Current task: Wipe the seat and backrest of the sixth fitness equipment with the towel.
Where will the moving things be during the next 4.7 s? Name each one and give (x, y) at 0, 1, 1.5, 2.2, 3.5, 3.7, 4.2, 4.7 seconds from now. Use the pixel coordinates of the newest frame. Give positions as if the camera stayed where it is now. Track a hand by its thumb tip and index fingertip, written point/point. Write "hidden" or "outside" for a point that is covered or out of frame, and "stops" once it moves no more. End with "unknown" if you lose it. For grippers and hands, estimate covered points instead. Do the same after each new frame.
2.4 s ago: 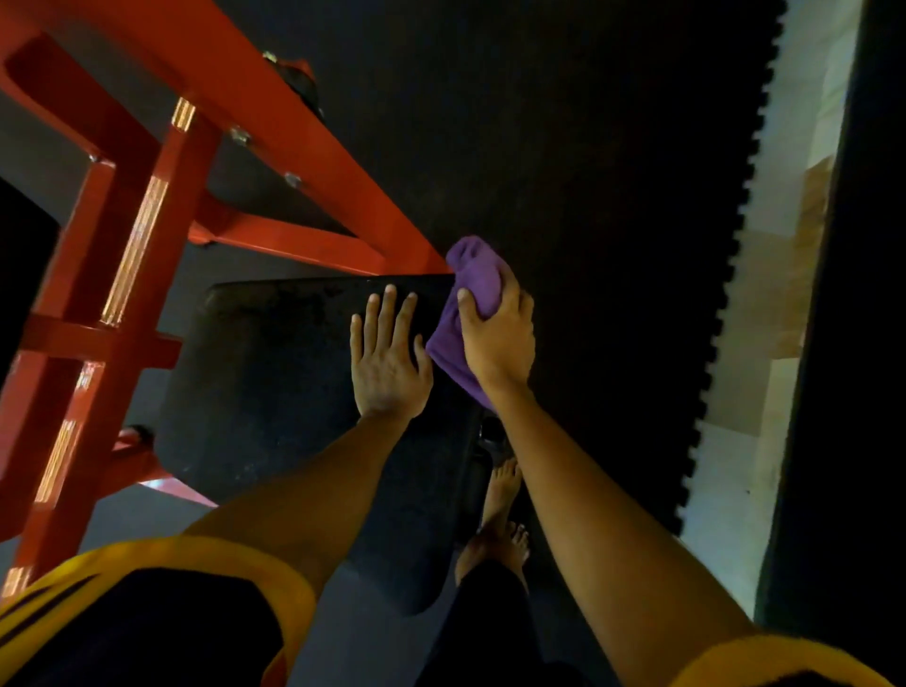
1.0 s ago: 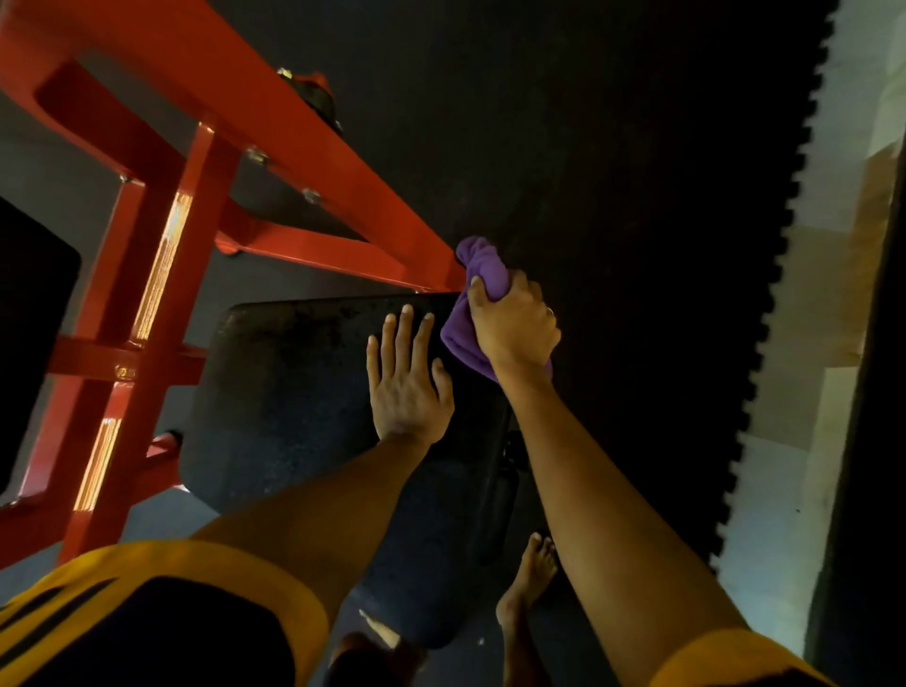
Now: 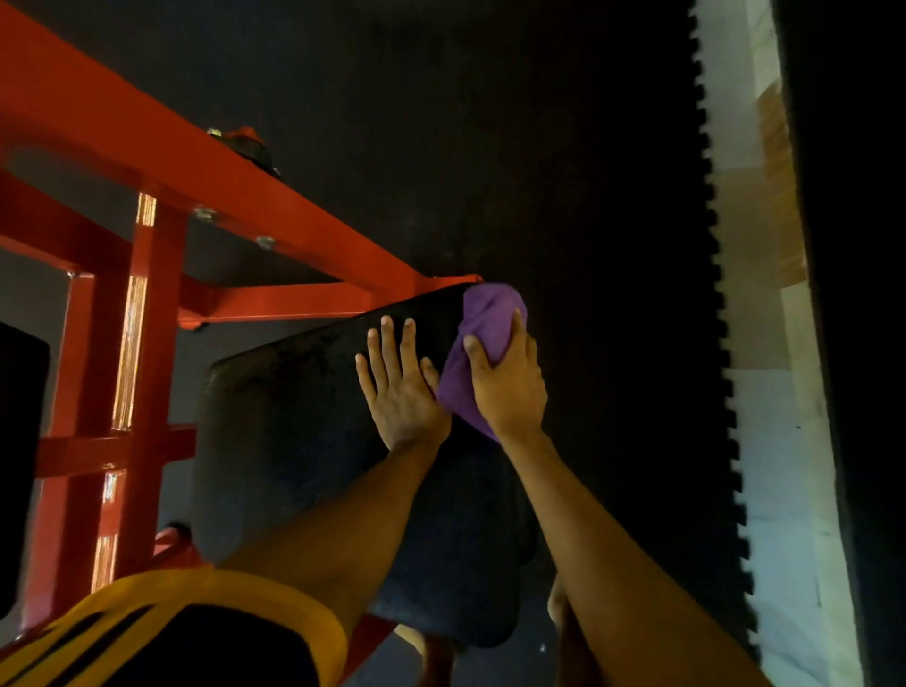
purple towel: (481, 347) (480, 417) (460, 453) (467, 458) (456, 597) (479, 586) (498, 616) (480, 579)
left hand: (422, 360)/(402, 324) (423, 360)/(400, 324) (397, 475)/(377, 432) (395, 481)/(377, 438) (407, 535)/(392, 483) stops
right hand: (470, 336)/(519, 308) (461, 421)/(507, 369) (447, 471)/(460, 409) (440, 461)/(475, 408) (437, 610)/(496, 568) (458, 594)/(519, 578) (473, 619)/(522, 628) (460, 576)/(510, 542)

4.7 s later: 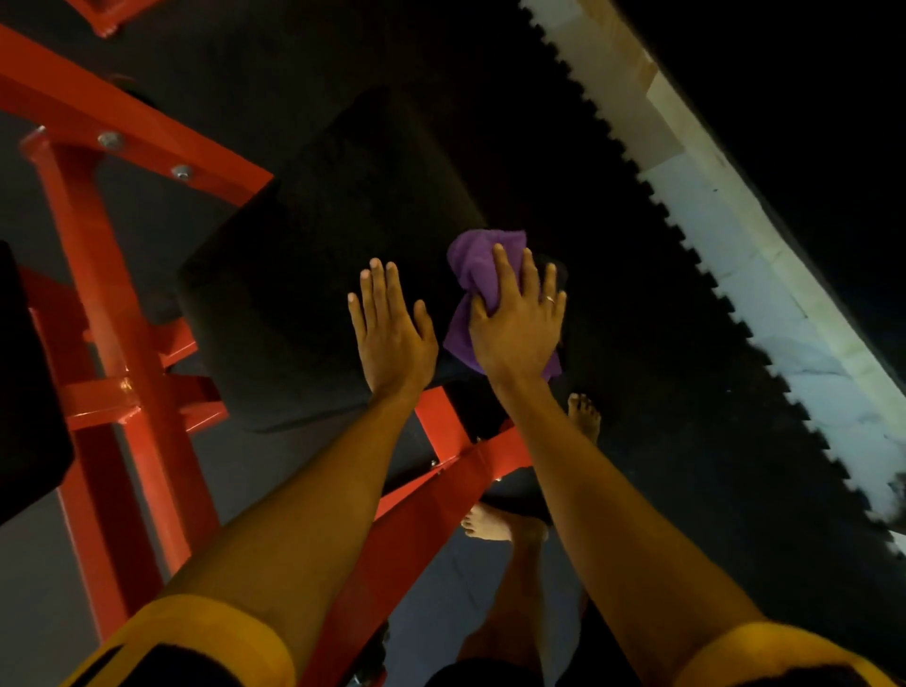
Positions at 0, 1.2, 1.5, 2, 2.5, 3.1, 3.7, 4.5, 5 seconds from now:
purple towel: (493, 295) (387, 201) (403, 208) (363, 168) (320, 162) (309, 160) (307, 163) (306, 221) (332, 234)
left hand: (413, 302)/(384, 268) (349, 211)/(308, 189) (346, 206)/(300, 189) (344, 202)/(302, 194) (345, 214)/(292, 208) (333, 212)/(286, 215) (315, 230)/(282, 264) (320, 252)/(298, 294) (356, 304)/(353, 351)
right hand: (474, 293)/(502, 253) (375, 207)/(351, 159) (401, 214)/(375, 175) (366, 190)/(330, 134) (310, 158)/(298, 132) (292, 153)/(281, 142) (306, 168)/(257, 162) (332, 226)/(275, 245) (356, 223)/(314, 260)

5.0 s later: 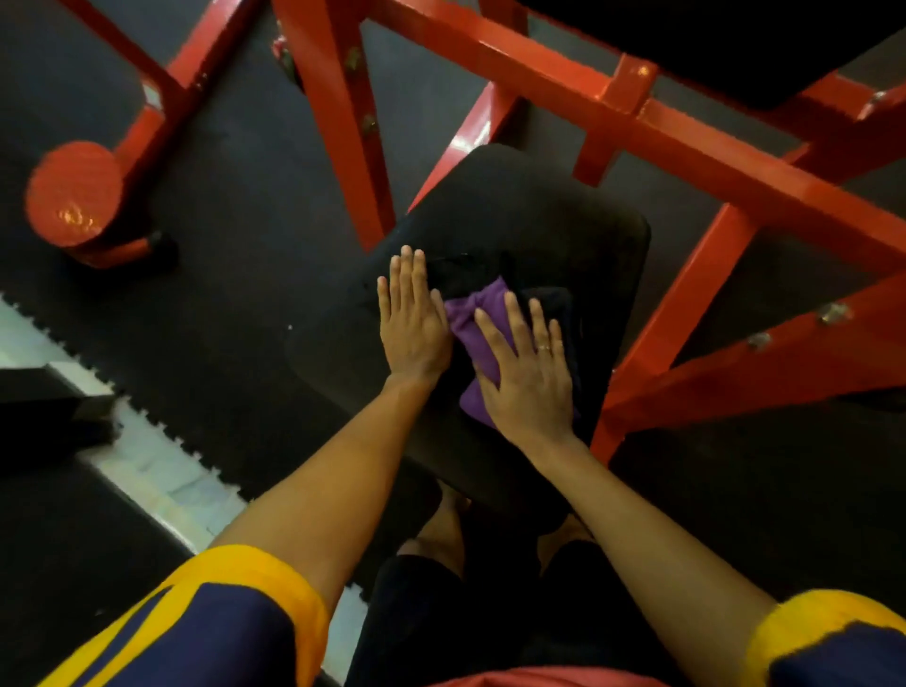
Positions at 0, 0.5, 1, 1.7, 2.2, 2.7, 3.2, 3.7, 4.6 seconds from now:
purple towel: (491, 340) (450, 335) (407, 318) (370, 280) (363, 279) (367, 264) (401, 247) (365, 307) (464, 279)
left hand: (432, 292)/(413, 253) (374, 312)/(342, 288) (335, 319)/(308, 300) (333, 320)/(298, 305) (338, 318)/(303, 305) (312, 276)/(320, 301) (330, 261)/(336, 297) (344, 291)/(339, 304) (355, 293)/(336, 270)
right hand: (479, 365)/(485, 304) (454, 360)/(429, 314) (418, 329)/(393, 291) (323, 269)/(345, 258) (321, 274)/(337, 259) (361, 284)/(351, 241) (407, 276)/(393, 228) (349, 343)/(355, 282) (463, 319)/(474, 253)

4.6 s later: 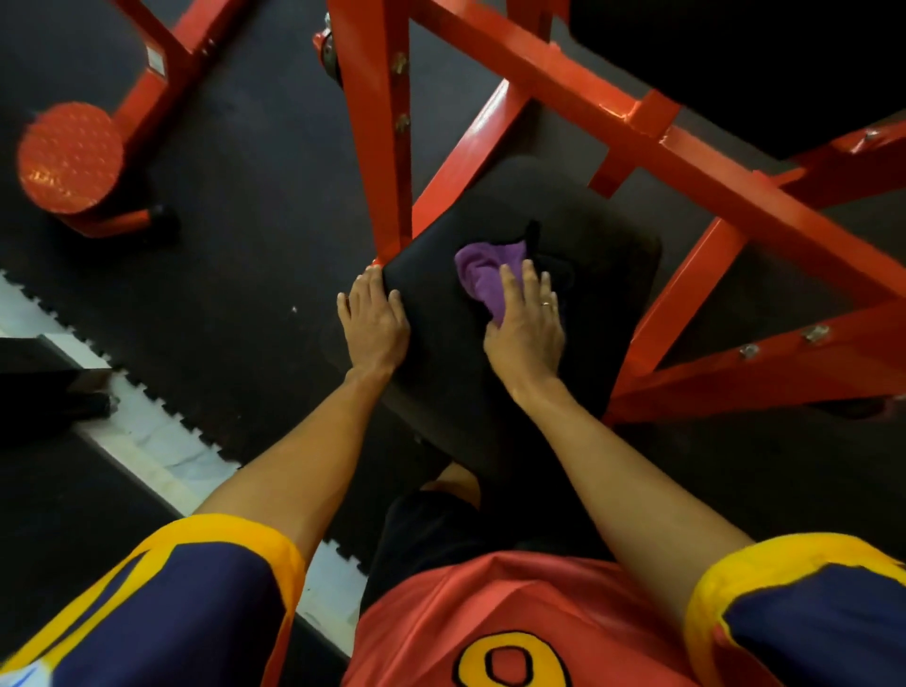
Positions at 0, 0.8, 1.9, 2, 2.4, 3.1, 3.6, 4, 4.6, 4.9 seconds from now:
purple towel: (498, 286) (605, 307) (617, 323) (619, 292) (582, 299) (582, 237) (549, 216) (526, 202) (521, 175) (497, 190)
left hand: (394, 291)/(374, 267) (520, 271)/(500, 233) (553, 272)/(528, 229) (553, 272)/(527, 229) (534, 266)/(521, 234) (483, 217)/(463, 192) (482, 220)/(461, 193) stops
right hand: (495, 323)/(510, 264) (592, 321)/(639, 285) (605, 320)/(658, 298) (602, 287)/(667, 260) (581, 310)/(590, 256) (579, 230)/(601, 184) (537, 212)/(559, 170) (518, 207)/(530, 169) (500, 138)/(515, 137) (464, 162)/(480, 158)

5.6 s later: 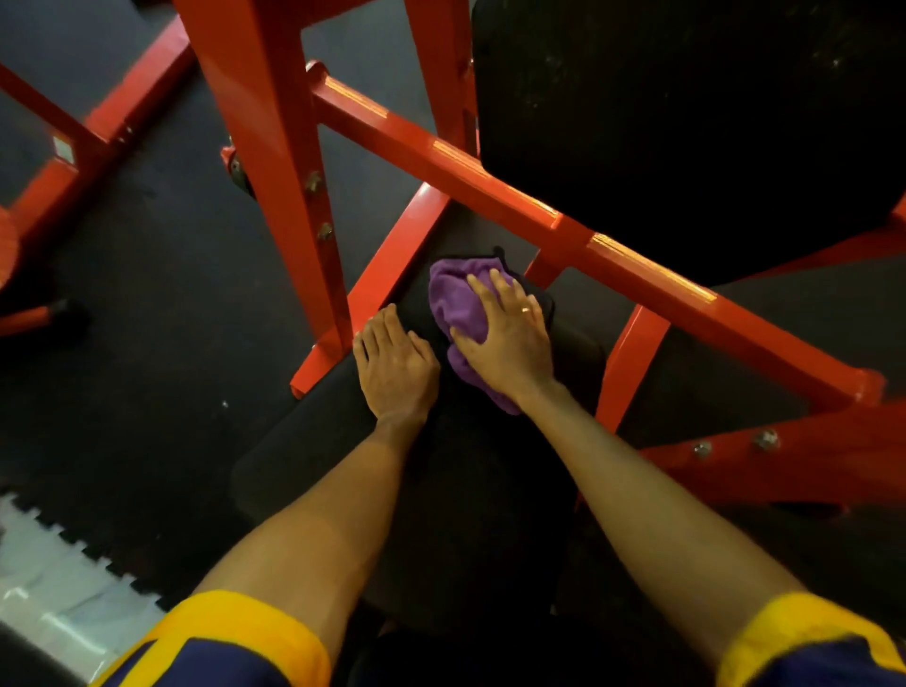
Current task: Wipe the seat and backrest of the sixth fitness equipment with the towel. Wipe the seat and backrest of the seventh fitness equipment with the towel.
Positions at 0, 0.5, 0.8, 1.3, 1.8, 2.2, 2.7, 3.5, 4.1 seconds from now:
purple towel: (473, 320) (497, 347) (522, 323) (561, 348) (559, 380) (494, 404) (366, 441) (111, 605) outside
left hand: (410, 336)/(388, 313) (413, 334)/(386, 307) (416, 337)/(384, 309) (438, 356)/(399, 327) (442, 363)/(404, 331) (366, 392)/(329, 366) (260, 469)/(238, 441) (63, 590)/(49, 574) outside
right hand: (456, 328)/(480, 278) (487, 352)/(510, 300) (518, 293)/(528, 298) (576, 318)/(583, 326) (542, 367)/(600, 334) (486, 399)/(511, 347) (360, 435)/(361, 375) (56, 557)/(126, 500) outside

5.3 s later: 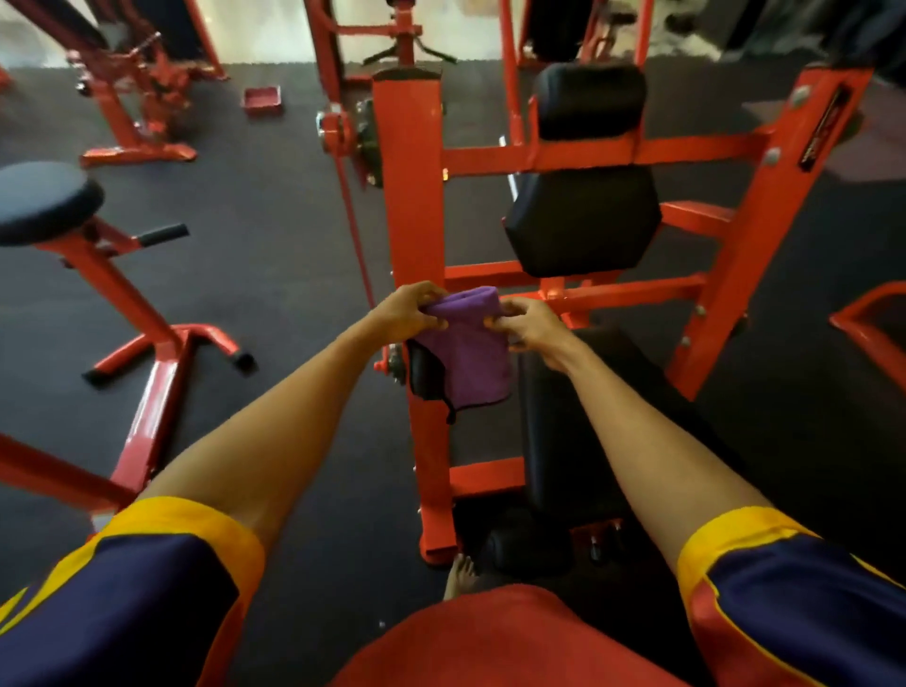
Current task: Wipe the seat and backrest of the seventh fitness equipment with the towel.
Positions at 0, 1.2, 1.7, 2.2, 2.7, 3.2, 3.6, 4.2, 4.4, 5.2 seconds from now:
purple towel: (464, 347) (561, 115) (570, 87) (592, 85) (595, 91) (605, 92) (642, 84) (637, 74) (581, 92) (629, 70)
left hand: (435, 331)/(441, 302) (543, 86)/(556, 80) unknown
right hand: (485, 323)/(481, 311) (590, 97)/(598, 84) (592, 65)/(607, 53) (569, 60)/(604, 57) (577, 75)/(606, 71) (590, 67)/(619, 69) (634, 75)/(639, 73) (626, 56)/(638, 73) (555, 76)/(578, 65) (622, 61)/(628, 61)

